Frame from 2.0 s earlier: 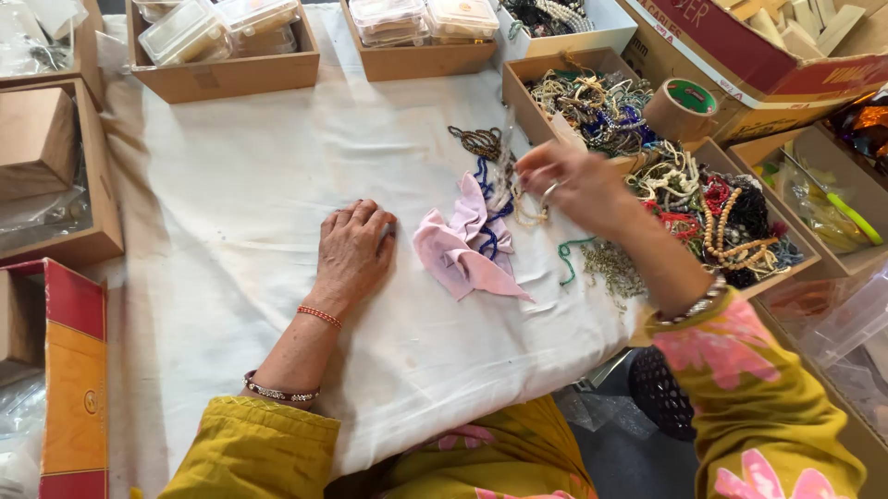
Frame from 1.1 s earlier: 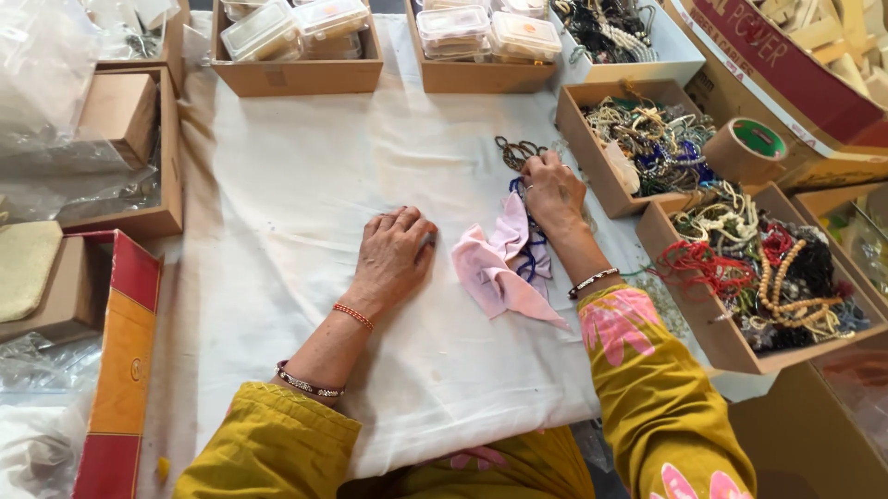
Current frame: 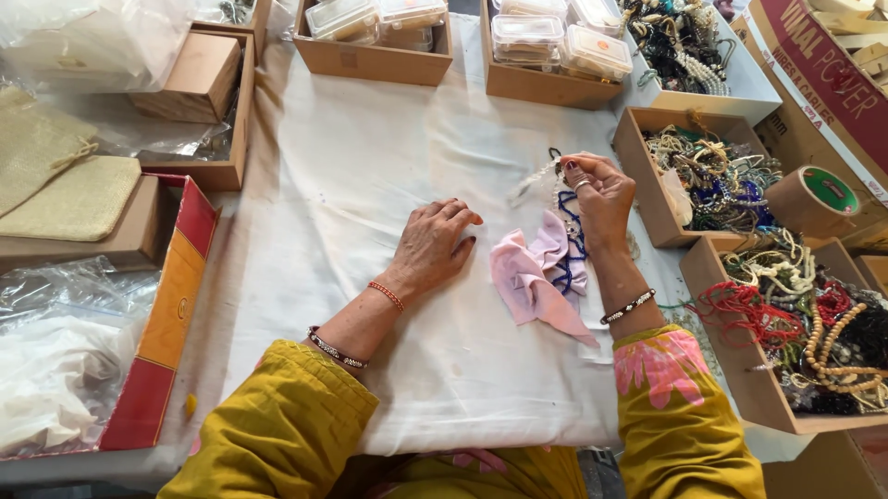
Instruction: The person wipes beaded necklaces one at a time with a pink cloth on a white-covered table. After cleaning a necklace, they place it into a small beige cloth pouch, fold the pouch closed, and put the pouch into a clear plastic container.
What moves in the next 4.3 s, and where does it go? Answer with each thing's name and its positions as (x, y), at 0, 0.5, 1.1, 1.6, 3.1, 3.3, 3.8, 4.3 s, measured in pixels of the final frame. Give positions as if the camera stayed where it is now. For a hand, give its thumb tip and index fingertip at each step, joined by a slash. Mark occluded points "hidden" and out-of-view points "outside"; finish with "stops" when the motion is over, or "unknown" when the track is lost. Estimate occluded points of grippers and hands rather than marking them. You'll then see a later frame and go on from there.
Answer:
pink cloth: (534, 277) (534, 277) (538, 275) (585, 200) (476, 231) (514, 214) (517, 212) (563, 210)
clear bead necklace: (538, 177) (516, 203) (437, 197) (444, 196) (456, 219) (456, 210) (463, 208) (404, 224)
left hand: (469, 242)/(476, 221) (484, 237)/(481, 195) (379, 164)/(383, 150) (412, 192)/(424, 169) (441, 219)/(438, 215) (417, 205)/(411, 201) (429, 215)/(429, 214) (470, 231)/(489, 221)
right hand: (569, 164)/(565, 159) (486, 224)/(475, 211) (520, 287)/(490, 234) (614, 176)/(605, 160) (490, 231)/(474, 206) (520, 223)/(523, 190) (527, 218)/(525, 194) (472, 242)/(473, 205)

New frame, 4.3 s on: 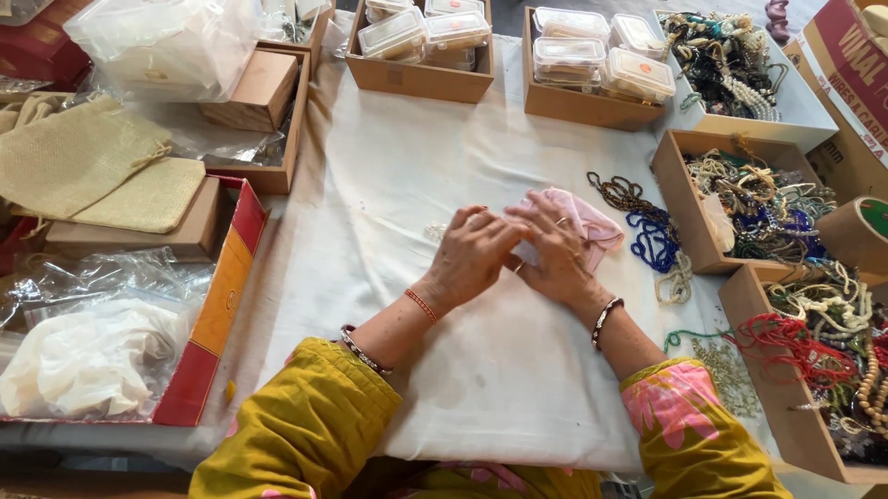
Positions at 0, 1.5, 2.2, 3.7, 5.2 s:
pink cloth: (583, 225) (583, 225) (583, 225) (529, 197) (556, 180)
clear bead necklace: (441, 231) (522, 222) (502, 201) (502, 225) (524, 221)
left hand: (506, 241)/(525, 232) (495, 221)/(507, 211) (434, 175)/(436, 163) (479, 245)/(474, 243) (482, 238)/(481, 234)
right hand: (507, 252)/(509, 216) (527, 228)/(536, 201) (569, 208)/(578, 206) (552, 221)/(538, 198) (580, 216)/(570, 194)

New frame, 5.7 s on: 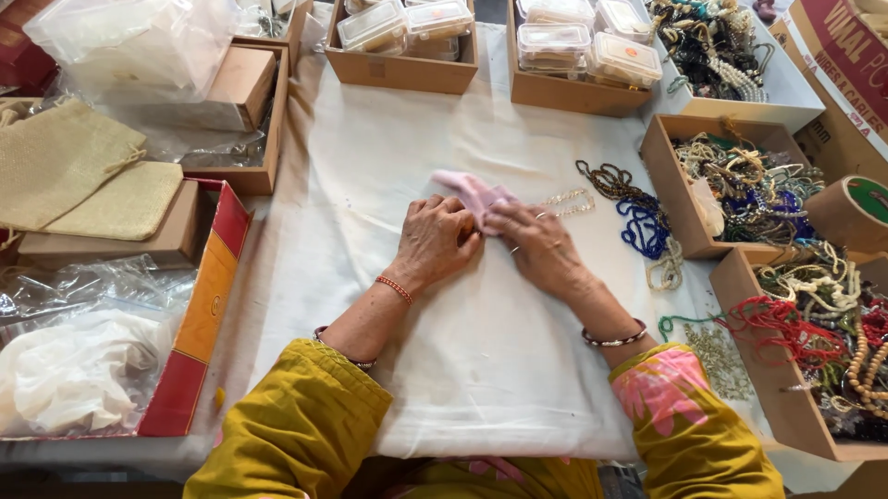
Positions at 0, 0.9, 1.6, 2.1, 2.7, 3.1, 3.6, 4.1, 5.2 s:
pink cloth: (475, 194) (516, 185) (524, 181) (469, 209) (488, 192) (540, 184) (470, 209) (528, 185) (512, 204)
clear bead necklace: (562, 205) (503, 229) (511, 226) (575, 212) (587, 211) (518, 227) (581, 213) (515, 232) (528, 229)
left hand: (477, 238)/(466, 235) (465, 230)/(466, 222) (475, 238)/(466, 232) (486, 244)/(474, 233) (480, 241)/(471, 233) (475, 239)/(470, 233) (479, 244)/(481, 241) (481, 243)/(465, 241) (486, 244)/(489, 229)
right hand: (503, 238)/(488, 219) (551, 214)/(544, 201) (547, 210)/(547, 199) (495, 246)/(485, 231) (510, 227)/(511, 208) (563, 206)/(570, 201) (500, 238)/(496, 219) (544, 200)/(551, 180) (529, 220)/(514, 198)

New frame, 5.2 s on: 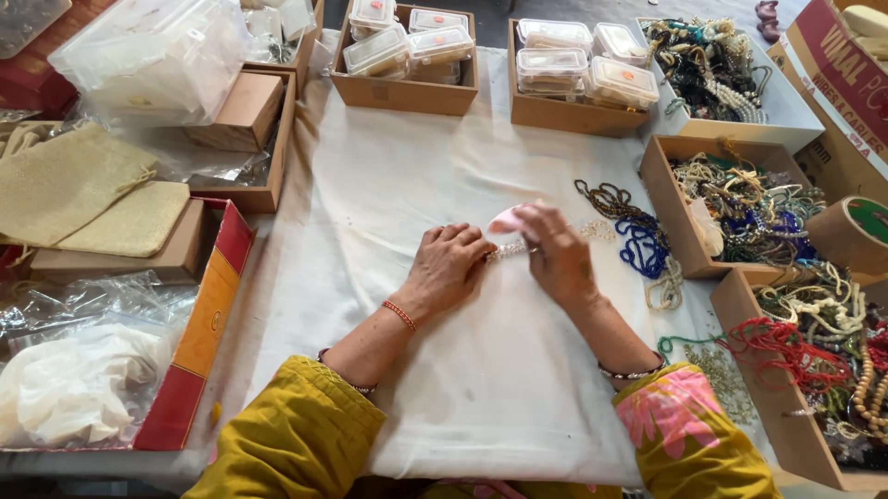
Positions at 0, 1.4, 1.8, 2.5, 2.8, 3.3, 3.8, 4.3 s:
pink cloth: (511, 219) (546, 220) (471, 228) (551, 208) (478, 234) (533, 209) (533, 205) (496, 230)
clear bead necklace: (527, 244) (518, 255) (566, 244) (513, 244) (560, 243) (495, 245) (504, 237) (569, 239)
left hand: (486, 258)/(489, 243) (478, 266)/(481, 250) (477, 260)/(472, 246) (474, 248)/(462, 241) (465, 253)/(461, 236) (456, 245)/(449, 238) (462, 246)/(453, 238) (471, 256)/(467, 250)
right hand: (528, 235)/(512, 213) (552, 232)/(554, 217) (490, 243)/(479, 223) (553, 210)/(556, 193) (492, 257)/(476, 239) (532, 223)/(530, 211) (548, 229)/(549, 213) (509, 255)/(498, 236)

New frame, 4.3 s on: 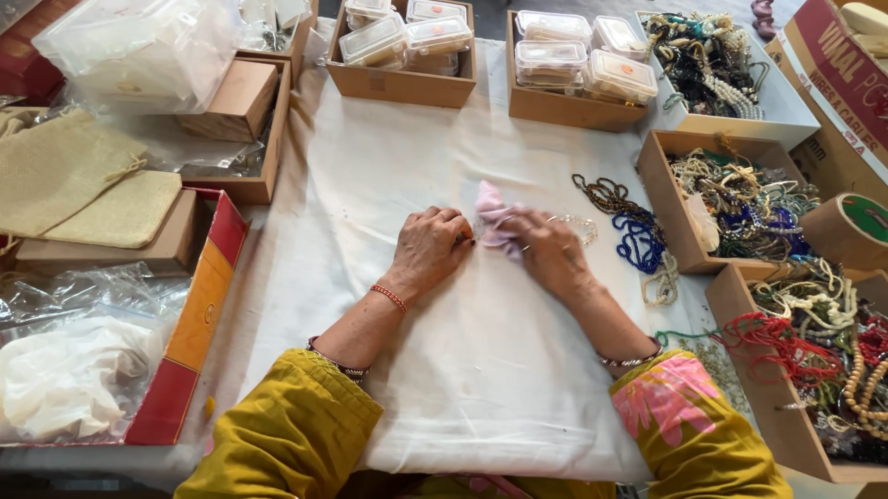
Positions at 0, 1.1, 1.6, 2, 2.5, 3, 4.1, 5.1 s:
pink cloth: (495, 219) (535, 183) (518, 188) (473, 215) (541, 177) (491, 195) (503, 190) (483, 205)
clear bead necklace: (569, 227) (506, 230) (498, 227) (549, 211) (505, 220) (508, 218) (534, 205) (546, 205)
left hand: (471, 245)/(467, 238) (454, 231)/(458, 221) (454, 232)/(457, 225) (453, 232)/(458, 214) (454, 225)/(458, 211) (452, 223)/(455, 205) (479, 243)/(464, 233) (472, 243)/(468, 238)
right hand: (509, 244)/(498, 224) (554, 212)/(549, 199) (561, 215)/(539, 201) (510, 231)/(494, 207) (581, 211)/(562, 190) (543, 222)/(516, 206) (520, 224)/(517, 212) (521, 234)/(509, 214)

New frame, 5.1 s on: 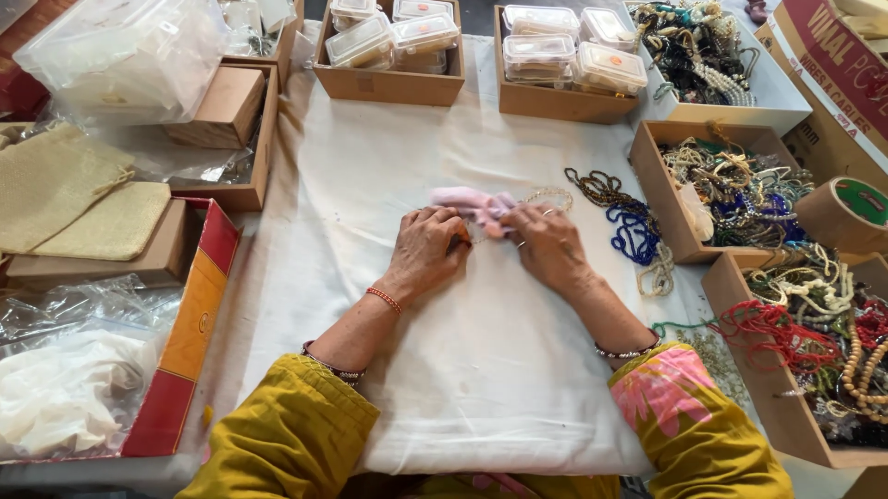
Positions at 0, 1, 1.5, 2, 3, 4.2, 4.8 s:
pink cloth: (476, 207) (528, 182) (486, 195) (478, 200) (483, 202) (478, 208) (517, 185)
clear bead necklace: (538, 205) (496, 218) (518, 205) (541, 205) (527, 207) (526, 204) (497, 231)
left hand: (465, 245)/(461, 240) (450, 231)/(451, 224) (461, 237)/(462, 232) (466, 245)/(467, 226) (471, 250)/(466, 239) (479, 253)/(469, 231) (470, 256)/(455, 257)
right hand: (514, 235)/(501, 215) (552, 210)/(550, 197) (519, 226)/(507, 211) (508, 235)/(497, 220) (521, 226)/(507, 212) (515, 237)/(501, 223) (538, 216)/(532, 203)

